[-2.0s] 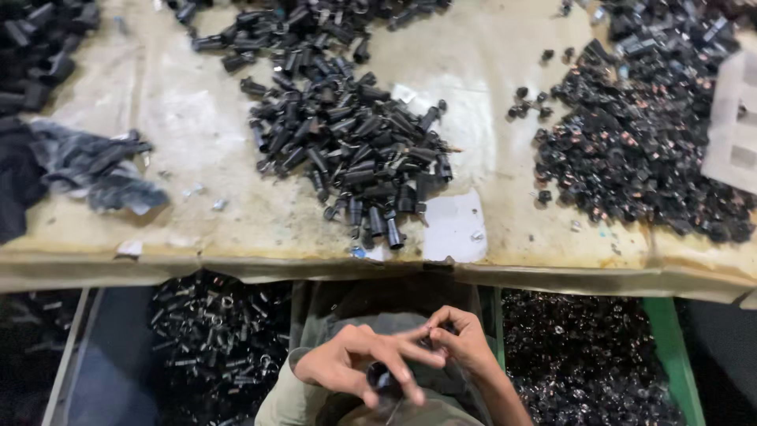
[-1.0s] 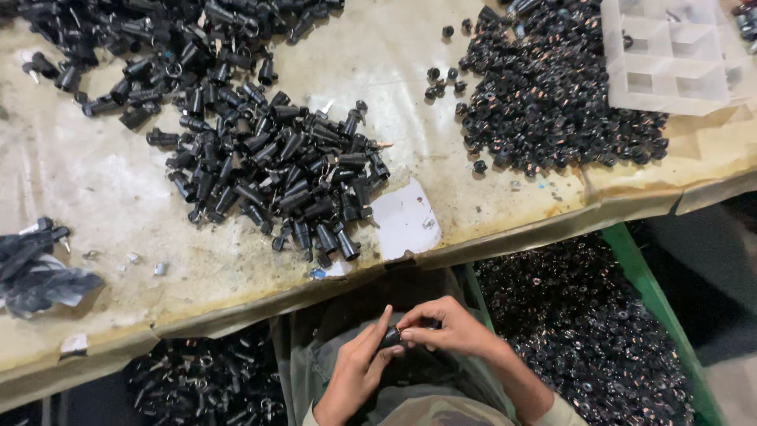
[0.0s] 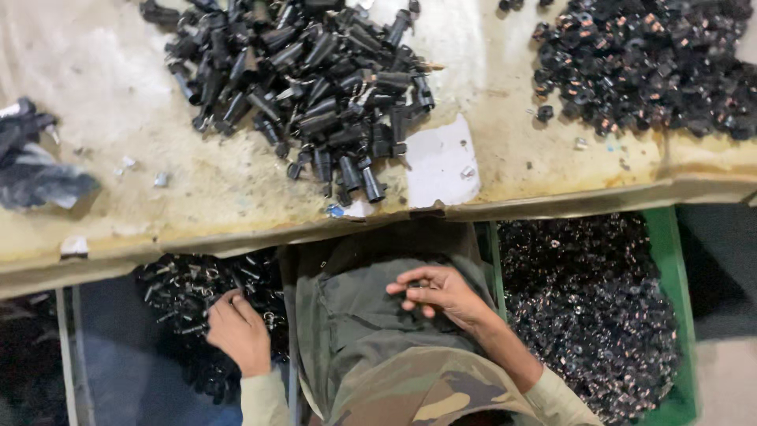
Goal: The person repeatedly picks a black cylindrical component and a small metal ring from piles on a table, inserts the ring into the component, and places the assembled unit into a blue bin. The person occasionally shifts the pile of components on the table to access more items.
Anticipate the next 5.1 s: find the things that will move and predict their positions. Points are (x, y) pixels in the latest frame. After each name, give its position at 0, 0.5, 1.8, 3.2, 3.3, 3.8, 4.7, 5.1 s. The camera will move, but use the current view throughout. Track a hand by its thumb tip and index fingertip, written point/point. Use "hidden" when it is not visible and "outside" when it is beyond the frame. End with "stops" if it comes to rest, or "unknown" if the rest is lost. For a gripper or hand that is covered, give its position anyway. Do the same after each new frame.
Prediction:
black cylindrical component: hidden (309, 149) (394, 289) hidden hidden hidden hidden hidden
black cylindrical component: hidden hidden hidden (339, 209) (402, 269) (399, 296) hidden hidden
small black ring with metal contacts: (412, 288) (407, 309) (411, 287) hidden hidden hidden hidden hidden
small black ring with metal contacts: hidden hidden hidden (428, 296) (430, 291) (412, 290) hidden hidden
left hand: (233, 291)/(229, 286) (342, 159)/(318, 150) (407, 301)/(408, 259) (347, 220)/(353, 186) (394, 273)/(410, 242) (401, 308)/(396, 257) (245, 326)/(169, 343) (301, 278)/(246, 257)
right hand: (413, 291)/(402, 279) (409, 320)/(402, 296) (411, 288)/(411, 279) (440, 300)/(431, 292) (439, 289)/(435, 283) (416, 289)/(416, 284) (465, 290)/(466, 268) (449, 311)/(449, 286)

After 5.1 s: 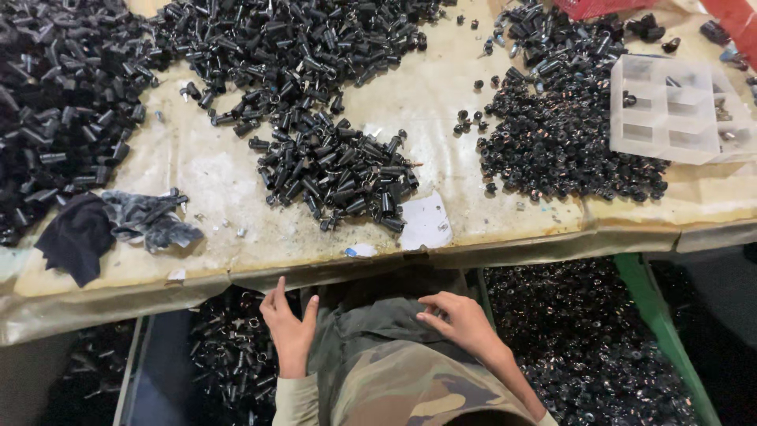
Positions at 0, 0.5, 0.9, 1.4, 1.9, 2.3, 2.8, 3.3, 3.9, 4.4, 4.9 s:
pile of black cylindrical components: (296, 41) (296, 41) (296, 41) (296, 41) (296, 41) (296, 41) (296, 41) outside (318, 69) outside outside
left hand: (316, 299)/(280, 279) (309, 261)/(280, 239) (308, 240)/(295, 226) (302, 239)/(293, 225) (289, 234)/(283, 221) (290, 167)/(264, 138) outside unknown
right hand: (420, 318)/(422, 301) (438, 296)/(438, 267) (470, 241)/(472, 226) (426, 242)/(428, 234) (410, 213)/(412, 204) (427, 166)/(427, 153) outside outside (348, 43)/(348, 42) outside outside

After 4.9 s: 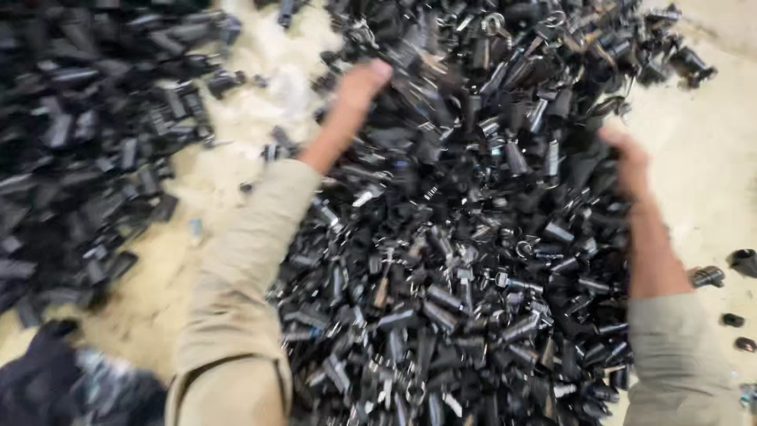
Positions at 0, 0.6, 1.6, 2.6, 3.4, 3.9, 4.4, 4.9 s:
pile of black cylindrical components: (461, 225) (434, 325) outside outside stops
left hand: (399, 45)/(401, 51) (453, 355)/(473, 307) outside outside outside outside outside outside
right hand: (604, 108)/(584, 107) (502, 347)/(494, 304) outside outside outside outside outside outside

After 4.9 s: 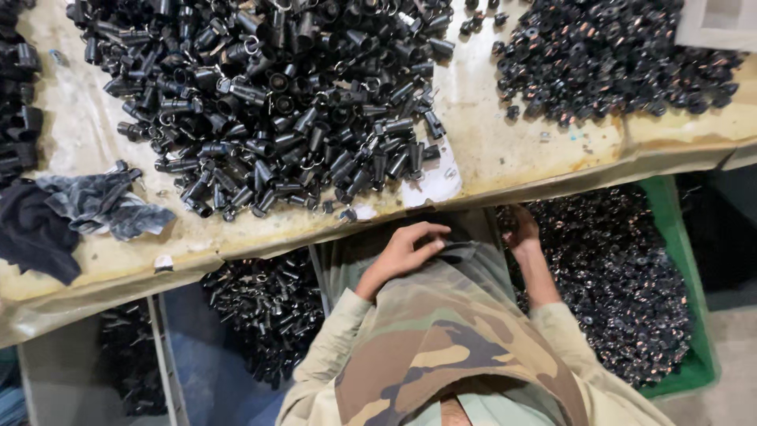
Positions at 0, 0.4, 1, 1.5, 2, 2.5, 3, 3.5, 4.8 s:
black cylindrical component: hidden hidden (440, 90) (423, 200) (388, 239) (399, 257) hidden hidden hidden
black cylindrical component: hidden hidden hidden hidden hidden hidden (355, 170) (394, 261) hidden
handful of small black rings: (509, 221) (557, 212) (488, 233) (459, 222) (425, 222) (435, 242) (441, 252) (449, 245) (427, 256)
left hand: (443, 243)/(447, 228) (439, 154)/(449, 132) (441, 119)/(441, 120) (422, 210)/(428, 187) (398, 251)/(389, 212) (391, 264)/(386, 233) (389, 193)/(370, 171) (412, 280)/(404, 238) (365, 172)/(347, 155)
right hand: (515, 191)/(510, 187) (578, 188)/(569, 180) (501, 215)/(477, 215) (455, 227)/(449, 219) (406, 235)/(405, 225) (420, 248)/(416, 239) (439, 226)/(416, 233) (462, 224)/(440, 233) (427, 236)/(403, 238)

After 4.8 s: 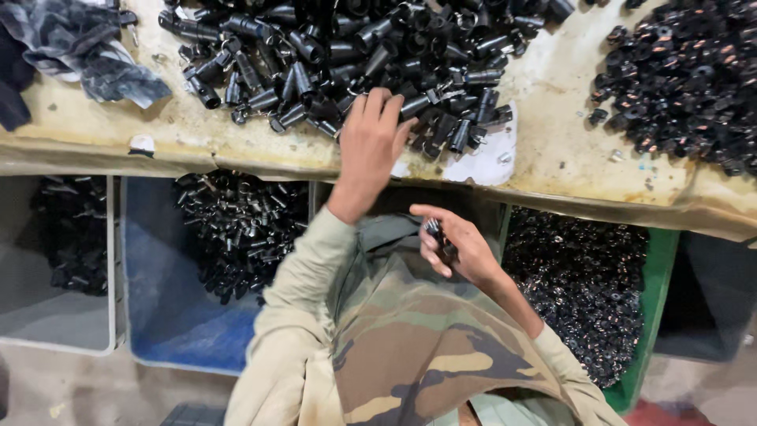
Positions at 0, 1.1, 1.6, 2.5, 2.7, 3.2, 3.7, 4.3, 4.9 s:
black cylindrical component: hidden (340, 43) (427, 206) (436, 190) (399, 140) hidden hidden hidden hidden
black cylindrical component: hidden hidden hidden hidden hidden hidden (401, 167) (420, 233) (304, 207)
handful of small black rings: (440, 239) (438, 239) (460, 230) hidden hidden (445, 219) (446, 234) (461, 233) (446, 226)
left hand: (412, 128)/(401, 101) (345, 59)/(356, 27) (432, 231)/(443, 174) (440, 206)/(447, 165) (411, 155)/(412, 121) (403, 146)/(404, 109) (400, 182)/(410, 143) (422, 246)/(430, 195) (324, 207)/(309, 183)
right hand: (449, 220)/(420, 212) (422, 246)/(430, 238) (450, 233)/(458, 224) (470, 210)/(455, 200) (452, 223)/(438, 216) (441, 221)/(434, 209) (440, 240)/(444, 229) (435, 239)/(432, 227) (440, 235)/(432, 209)

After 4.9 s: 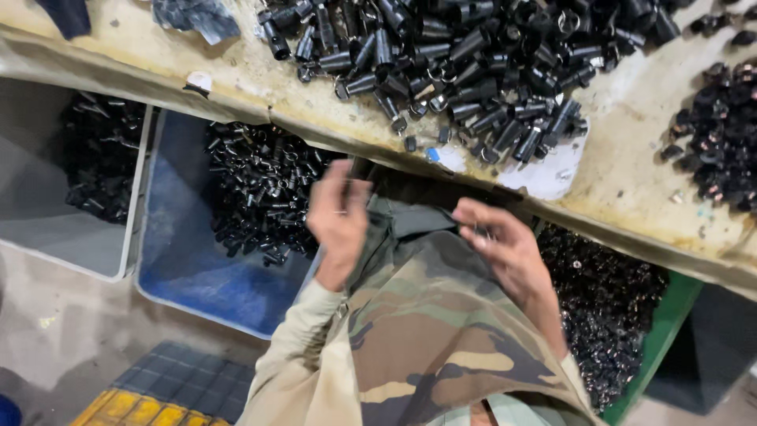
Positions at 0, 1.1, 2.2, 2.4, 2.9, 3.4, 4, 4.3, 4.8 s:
black cylindrical component: (387, 106) (447, 228) hidden hidden hidden hidden hidden hidden hidden
black cylindrical component: (361, 84) (361, 84) (361, 84) (352, 51) (443, 221) (465, 224) hidden hidden hidden
handful of small black rings: (483, 232) (487, 223) (461, 244) (464, 243) (468, 239) hidden hidden hidden hidden
left hand: (369, 188)/(361, 161) (457, 252)/(474, 213) (365, 128)/(358, 104) (368, 80)/(368, 54) (448, 243)/(457, 200) (444, 240)/(471, 195) (312, 165)/(275, 136) (308, 31)/outside (411, 49)/(370, 9)
right hand: (474, 239)/(472, 211) (474, 231)/(480, 209) (463, 255)/(452, 236) (469, 251)/(461, 232) (469, 245)/(475, 239) (465, 230)/(468, 223) (573, 233)/(572, 237) (553, 200)/(559, 201) (575, 218)/(588, 227)

